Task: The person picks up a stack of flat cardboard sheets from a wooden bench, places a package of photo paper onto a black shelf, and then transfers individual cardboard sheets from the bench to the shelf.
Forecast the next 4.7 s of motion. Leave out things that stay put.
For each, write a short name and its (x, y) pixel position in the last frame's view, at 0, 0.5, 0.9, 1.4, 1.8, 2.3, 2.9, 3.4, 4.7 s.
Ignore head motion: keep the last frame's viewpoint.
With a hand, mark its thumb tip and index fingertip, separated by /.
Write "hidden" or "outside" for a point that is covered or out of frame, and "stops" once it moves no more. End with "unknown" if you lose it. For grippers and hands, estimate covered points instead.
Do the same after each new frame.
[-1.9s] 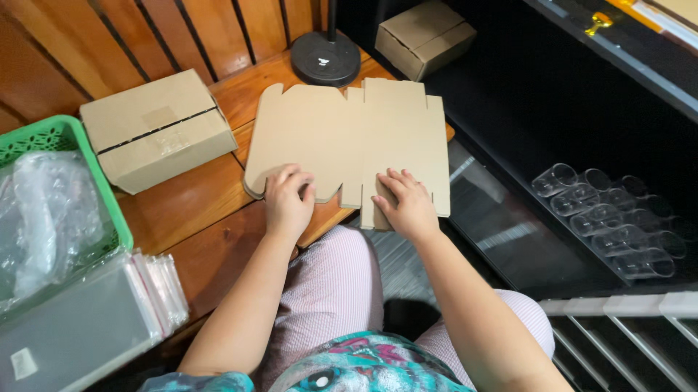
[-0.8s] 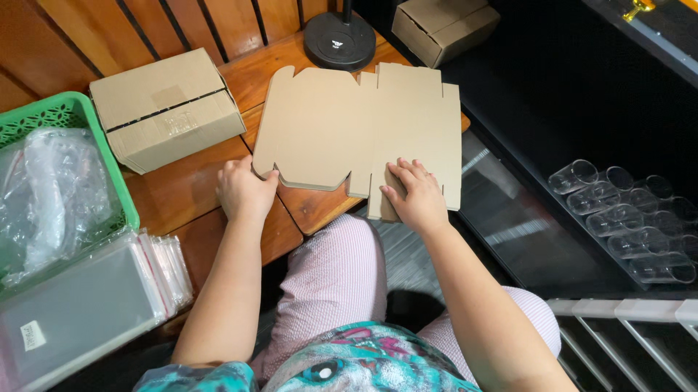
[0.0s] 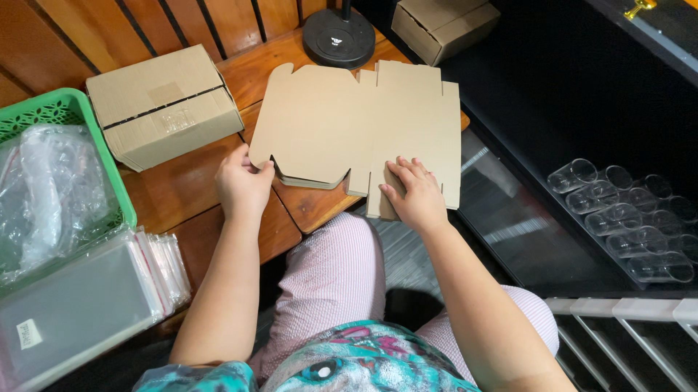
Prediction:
flat die-cut cardboard sheet: (358, 130) (359, 127) (362, 126) (386, 122) (423, 113) (438, 128) (419, 122) (368, 91) (638, 54)
left hand: (270, 170)/(246, 153) (260, 141)/(257, 141) (263, 127)/(263, 132) (352, 110)/(376, 108) (400, 160)/(388, 149) (399, 166)/(386, 150) (405, 134)/(391, 136) (382, 116)/(365, 120) (454, 69)/(463, 66)
right hand: (384, 192)/(389, 171) (384, 192)/(389, 170) (384, 192)/(390, 170) (384, 192)/(389, 170) (381, 196)/(395, 176) (424, 165)/(444, 159) (438, 172)/(451, 164) (437, 174)/(454, 166) outside

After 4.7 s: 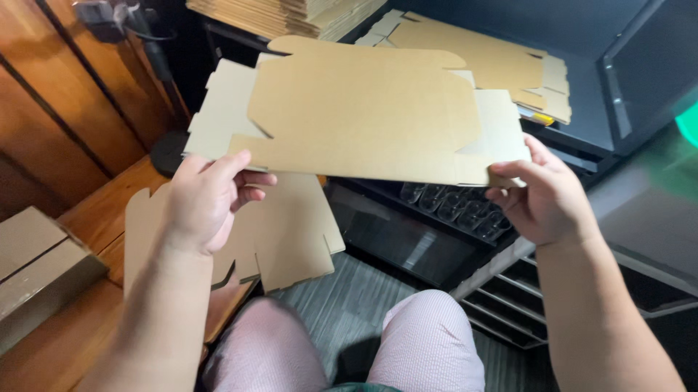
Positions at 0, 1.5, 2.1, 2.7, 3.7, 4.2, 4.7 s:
flat die-cut cardboard sheet: (360, 114) (468, 50) (465, 56) (463, 57) (463, 66) stops
left hand: (248, 159)/(256, 155) (387, 40)/(379, 45) (382, 47)/(369, 58) (378, 45)/(347, 36) (239, 261)/(235, 255) stops
right hand: (495, 174)/(495, 144) (558, 92)/(591, 70) (556, 99)/(573, 88) (557, 98)/(577, 98) (350, 216)/(351, 205) (284, 264)/(279, 248) (271, 269)/(266, 251)

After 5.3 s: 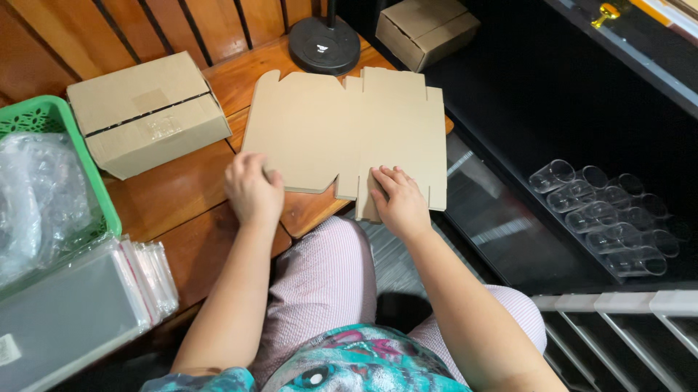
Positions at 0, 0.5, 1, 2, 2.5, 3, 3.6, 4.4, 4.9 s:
flat die-cut cardboard sheet: (347, 137) (347, 137) (342, 136) (346, 133) (351, 130) (389, 124) (422, 135) (410, 129) (407, 154)
left hand: (279, 177)/(268, 163) (263, 182)/(238, 167) (260, 180)/(238, 169) (257, 145)/(251, 147) (235, 122)/(264, 128) (381, 148)/(372, 153) (377, 167)/(364, 158) (381, 141)/(374, 126) (360, 156)/(370, 133)
right hand: (371, 196)/(372, 176) (372, 196)/(372, 175) (373, 197)/(373, 175) (371, 197)/(372, 175) (372, 197)/(373, 175) (368, 208)/(380, 173) (428, 178)/(441, 170) (438, 184)/(445, 183) (519, 129)/(503, 122)

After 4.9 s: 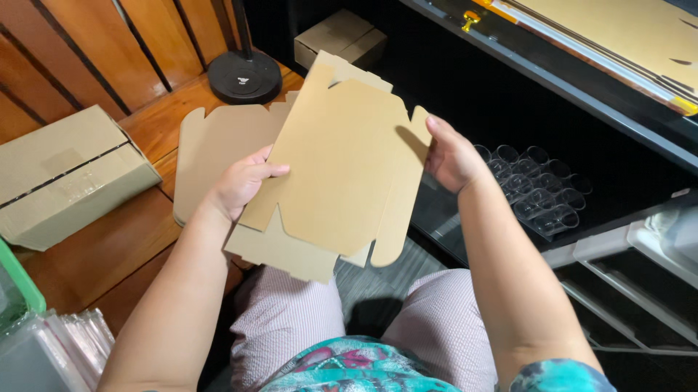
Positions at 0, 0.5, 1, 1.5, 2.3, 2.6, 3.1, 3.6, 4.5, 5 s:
flat die-cut cardboard sheet: (336, 166) (329, 151) (458, 28) outside outside outside (611, 6) (615, 7) (627, 4) (626, 2)
left hand: (291, 175)/(298, 153) (254, 147)/(279, 131) (321, 84)/(359, 63) (490, 6)/outside outside outside outside outside outside/(515, 1) outside
right hand: (427, 125)/(415, 122) (438, 126)/(437, 103) (574, 54)/(596, 24) outside outside (679, 53)/outside (658, 71)/(687, 46) (659, 72)/outside (656, 82)/(674, 70) (662, 78)/(674, 70)

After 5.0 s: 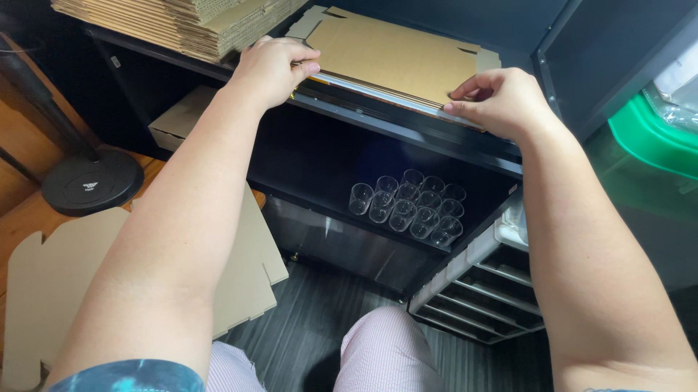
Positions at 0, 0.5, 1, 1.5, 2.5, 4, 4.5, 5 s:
flat die-cut cardboard sheet: (395, 60) (398, 59) (294, 109) stops
flat die-cut cardboard sheet: (93, 278) (93, 278) (93, 278) (93, 278) (93, 278) (87, 296) (109, 280) (122, 265)
left hand: (323, 70)/(324, 56) (309, 53)/(313, 39) (255, 190)/(244, 160) (80, 334)/(59, 327) (45, 378)/outside (21, 378)/outside outside (33, 312)/(90, 280)
right hand: (444, 114)/(453, 104) (446, 112)/(456, 101) (363, 145)/(367, 122) (244, 253)/(243, 240) (199, 303)/(196, 280) stops

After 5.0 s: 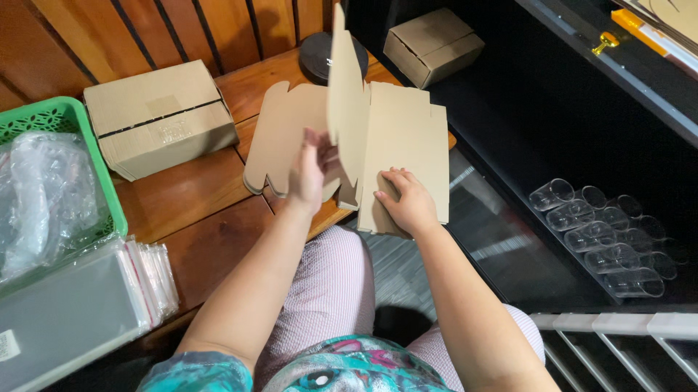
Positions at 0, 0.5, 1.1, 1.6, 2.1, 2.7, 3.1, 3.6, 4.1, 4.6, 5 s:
flat die-cut cardboard sheet: (366, 137) (405, 123) (433, 138) (455, 135) (391, 113) (367, 116) (384, 107) (586, 49) outside outside outside
left hand: (308, 139)/(338, 137) (384, 175)/(379, 162) (391, 172)/(378, 161) (413, 151)/(405, 146) (395, 140)/(369, 128) (333, 124)/(312, 118) (297, 119)/(279, 107) (449, 65)/(438, 65) outside outside outside
right hand: (378, 200)/(382, 180) (364, 205)/(392, 173) (397, 185)/(401, 182) (427, 187)/(432, 184) (447, 186)/(472, 187) (424, 188)/(446, 170) (465, 187)/(492, 159) outside outside outside outside

